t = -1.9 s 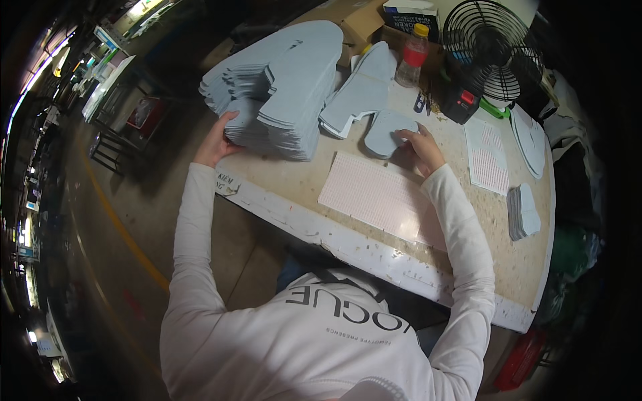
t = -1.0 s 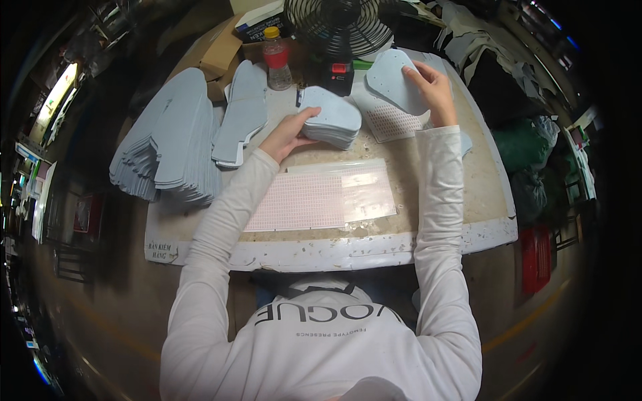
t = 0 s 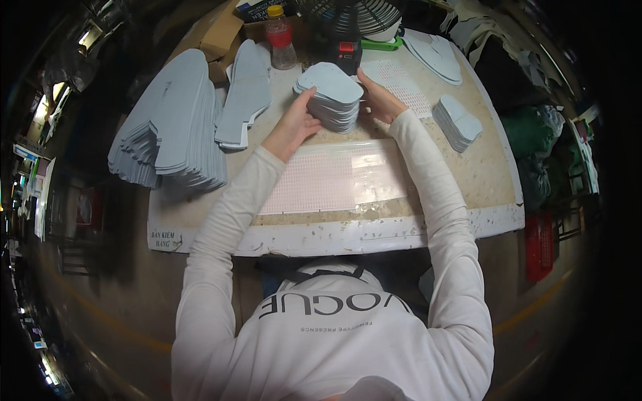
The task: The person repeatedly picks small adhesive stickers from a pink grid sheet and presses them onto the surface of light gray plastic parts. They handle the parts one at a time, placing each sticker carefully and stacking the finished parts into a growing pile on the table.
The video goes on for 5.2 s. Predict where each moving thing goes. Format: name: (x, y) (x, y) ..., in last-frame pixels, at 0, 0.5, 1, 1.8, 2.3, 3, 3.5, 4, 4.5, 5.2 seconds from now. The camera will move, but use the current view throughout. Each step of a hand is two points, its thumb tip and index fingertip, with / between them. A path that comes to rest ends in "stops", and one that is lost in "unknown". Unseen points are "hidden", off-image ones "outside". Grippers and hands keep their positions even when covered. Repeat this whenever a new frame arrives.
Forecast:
pink grid sticker sheet: (305, 181) (305, 185) (318, 183) (325, 185) (327, 185) (329, 190) (329, 188) (327, 190) (322, 191) (337, 179)
left hand: (310, 89)/(315, 107) (313, 132)/(316, 132) (315, 157)/(315, 154) (319, 155)/(317, 157) (320, 158)/(321, 157) (326, 166)/(324, 163) (325, 168)/(323, 163) (327, 163)/(327, 162) (325, 167)/(327, 165) (325, 141)/(331, 125)
right hand: (355, 67)/(345, 81) (336, 163)/(333, 152) (345, 148)/(342, 141) (341, 152)/(329, 129) (336, 156)/(321, 127) (337, 156)/(329, 119) (337, 157)/(326, 118) (336, 156)/(333, 112) (336, 150)/(344, 102) (346, 118)/(340, 92)

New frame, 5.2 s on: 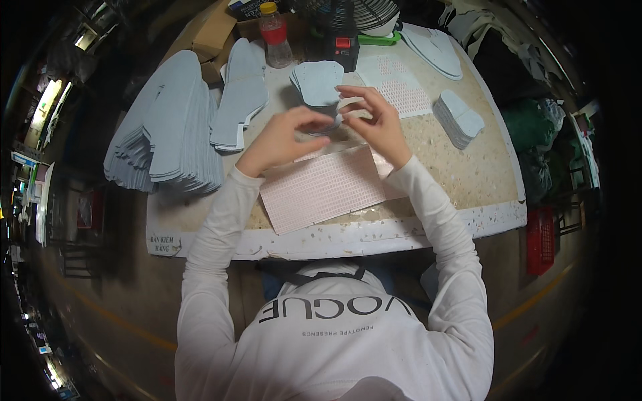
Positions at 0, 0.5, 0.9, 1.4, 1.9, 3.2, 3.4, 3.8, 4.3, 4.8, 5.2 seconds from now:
left hand: (322, 141)/(329, 124) (334, 109)/(328, 88) (329, 104)/(327, 83) (329, 99)/(326, 84) (325, 104)/(323, 91) (325, 106)/(322, 89) (321, 98)/(324, 87) (326, 108)/(326, 91) (327, 108)/(326, 91) (323, 98)/(322, 87) (324, 104)/(322, 92)
right hand: (344, 117)/(337, 91) (341, 89)/(346, 86) (341, 94)/(343, 89) (342, 91)/(340, 64) (342, 87)/(341, 60) (345, 89)/(344, 56) (342, 92)/(338, 62) (341, 93)/(337, 67) (337, 97)/(340, 76) (335, 95)/(341, 81) (340, 90)/(341, 77)

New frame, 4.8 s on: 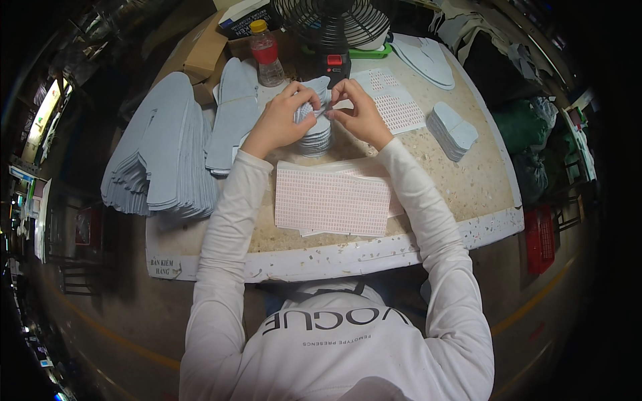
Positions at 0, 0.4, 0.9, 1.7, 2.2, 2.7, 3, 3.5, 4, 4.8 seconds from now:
thin bunch of light gray pieces: (315, 98) (313, 100) (312, 100) (360, 120) (369, 120) stops
left hand: (316, 119)/(315, 107) (317, 125)/(315, 112) (316, 111)/(313, 97) (322, 192)/(321, 177) (312, 174)/(309, 165) (307, 166)/(306, 164) (309, 167)/(308, 166) (309, 168)/(309, 167) (312, 171)/(312, 170) (306, 153)/(304, 149)
right hand: (328, 115)/(334, 99) (333, 109)/(334, 95) (329, 100)/(334, 84) (358, 135)/(364, 99) (343, 159)/(341, 149) (343, 154)/(342, 147) (340, 159)/(341, 152) (338, 161)/(328, 139) (337, 165)/(327, 131) (348, 136)/(341, 119)

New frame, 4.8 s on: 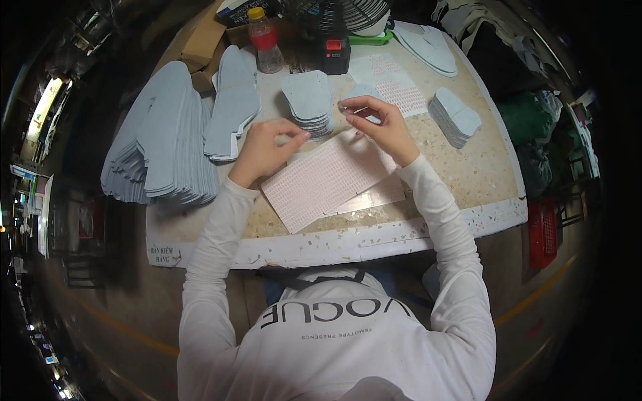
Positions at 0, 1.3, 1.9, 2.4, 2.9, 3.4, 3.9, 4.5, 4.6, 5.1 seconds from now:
left hand: (305, 138)/(303, 134) (321, 117)/(313, 99) (320, 119)/(314, 102) (320, 118)/(314, 104) (317, 114)/(316, 100) (313, 113)/(313, 101) (314, 112)/(315, 101) (316, 115)/(317, 102) (315, 113)/(318, 102) (309, 116)/(311, 101)
right hand: (347, 120)/(340, 104) (327, 101)/(328, 96) (334, 98)/(330, 72) (333, 102)/(330, 77) (332, 104)/(329, 68) (336, 102)/(331, 71) (334, 103)/(331, 79) (333, 103)/(338, 85) (331, 105)/(338, 89) (333, 91)/(337, 78)

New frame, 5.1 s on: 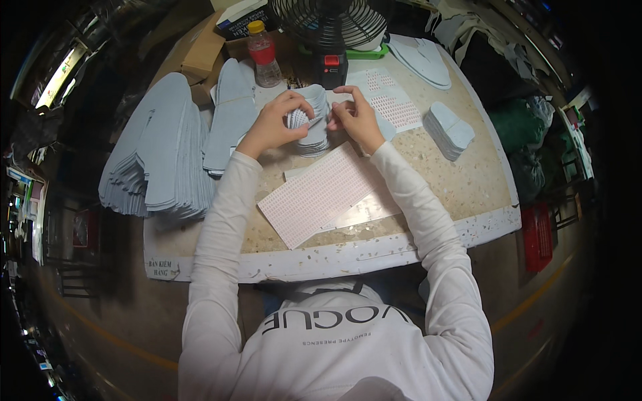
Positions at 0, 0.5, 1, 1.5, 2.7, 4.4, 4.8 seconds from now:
thin bunch of light gray pieces: (309, 105) (350, 92) (365, 114) stops
left hand: (307, 132)/(310, 116) (291, 163)/(287, 157) (297, 179)/(292, 173) (302, 173)/(298, 174) (306, 144)/(305, 137) (316, 137)/(318, 124) (310, 125)/(317, 117)
right hand: (331, 107)/(334, 93) (368, 94)/(365, 71) (378, 117)/(374, 103) (321, 171)/(319, 163) (348, 129)/(347, 114) (329, 126)/(324, 101) (339, 114)/(335, 86)

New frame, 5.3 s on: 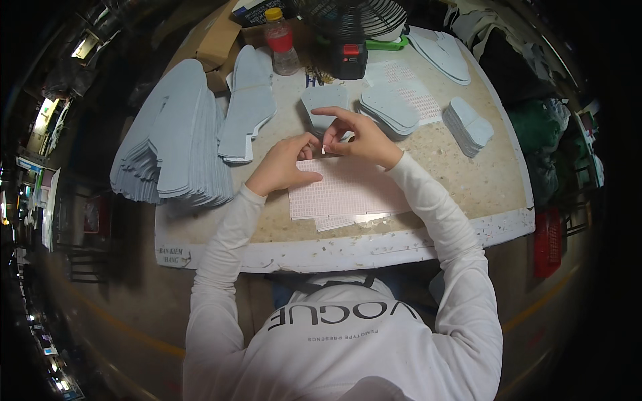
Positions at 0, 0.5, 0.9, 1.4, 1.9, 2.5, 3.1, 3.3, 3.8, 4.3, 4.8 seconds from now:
thick stack of light gray pieces: (324, 105) (324, 105) (324, 105) (324, 105) (324, 105) (324, 105) (324, 105) (324, 105) (324, 105) (324, 105) (333, 128)
thin bunch of light gray pieces: hidden hidden hidden hidden hidden hidden hidden hidden (329, 105) (391, 104) (387, 103)
left hand: (318, 180)/(315, 153) (312, 165)/(314, 148) (313, 164)/(315, 143) (315, 143)/(307, 134) (338, 124)/(332, 110) (335, 124)/(331, 110) (333, 124)/(332, 111) (335, 128)/(333, 114) (321, 107)/(318, 82) (299, 108)/(288, 104) (333, 123)/(323, 109)
right hand: (330, 149)/(313, 113) (325, 155)/(306, 122) (322, 155)/(304, 124) (347, 97)/(341, 79) (352, 100)/(351, 100) (347, 112)/(347, 97) (346, 110)/(349, 94) (346, 116)/(348, 99) (338, 109)/(346, 85) (411, 103)/(406, 96) (405, 96)/(402, 81)

